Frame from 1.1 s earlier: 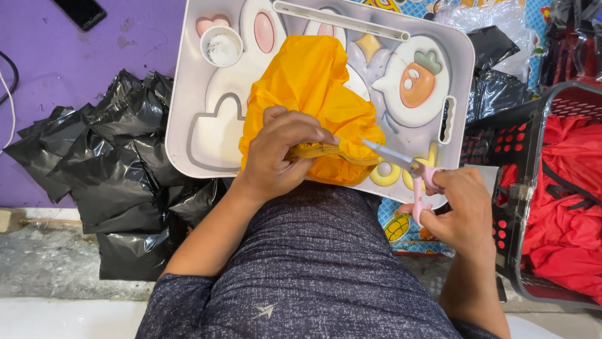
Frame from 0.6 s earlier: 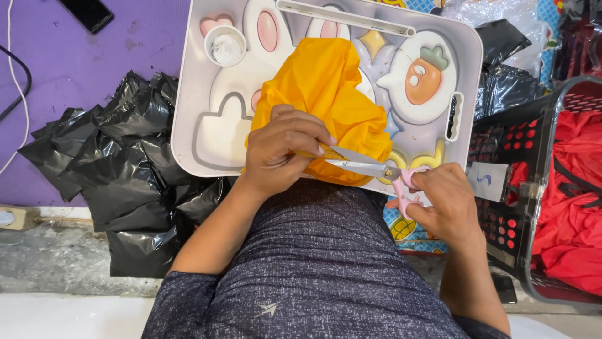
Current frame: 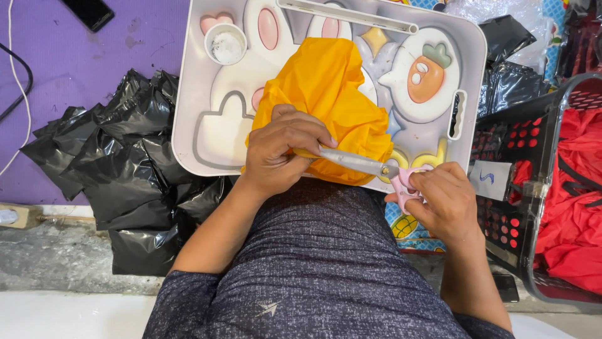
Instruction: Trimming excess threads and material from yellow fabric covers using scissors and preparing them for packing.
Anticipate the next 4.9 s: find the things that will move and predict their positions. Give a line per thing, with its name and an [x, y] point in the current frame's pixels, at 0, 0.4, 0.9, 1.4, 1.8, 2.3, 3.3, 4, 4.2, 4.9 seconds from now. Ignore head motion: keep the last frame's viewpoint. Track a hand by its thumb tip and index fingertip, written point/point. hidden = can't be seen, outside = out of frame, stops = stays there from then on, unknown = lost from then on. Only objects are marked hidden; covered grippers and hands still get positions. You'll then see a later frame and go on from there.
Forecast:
yellow fabric cover: [324, 107] [323, 109] [322, 109] [320, 109] [319, 110] [314, 111] [318, 111] [320, 110] [323, 111] [316, 123]
pink-handled scissors: [388, 171] [390, 175] [386, 174] [398, 170] [387, 173] [416, 154] [421, 98] [427, 105] [435, 112] [411, 82]
left hand: [328, 141]/[323, 154] [330, 144]/[320, 152] [328, 142]/[319, 153] [332, 143]/[321, 149] [328, 143]/[314, 143] [328, 134]/[328, 132] [334, 145]/[328, 176] [345, 146]/[338, 136] [342, 144]/[336, 147] [326, 127]/[339, 145]
right hand: [402, 187]/[405, 181] [397, 196]/[407, 184] [399, 193]/[404, 182] [400, 193]/[412, 185] [397, 196]/[408, 185] [409, 184]/[424, 173] [360, 163]/[388, 139] [358, 142]/[385, 132] [362, 146]/[389, 136] [367, 140]/[385, 126]

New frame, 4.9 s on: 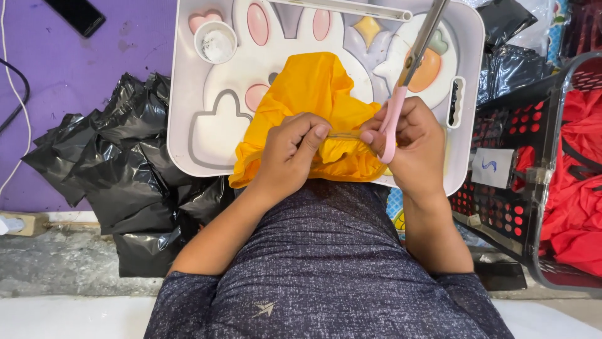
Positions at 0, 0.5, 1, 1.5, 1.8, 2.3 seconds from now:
pink-handled scissors: [407, 70] [407, 74] [408, 108] [396, 146] [400, 159] [408, 158]
left hand: [320, 121]/[335, 138] [343, 147]/[332, 139] [332, 141]/[331, 129] [330, 137]/[321, 120] [329, 141]/[312, 111] [325, 151]/[308, 107]
right hand: [364, 132]/[383, 117] [357, 134]/[378, 119] [361, 148]/[381, 137] [392, 183]/[414, 177] [418, 193]/[425, 174] [429, 185]/[437, 170]

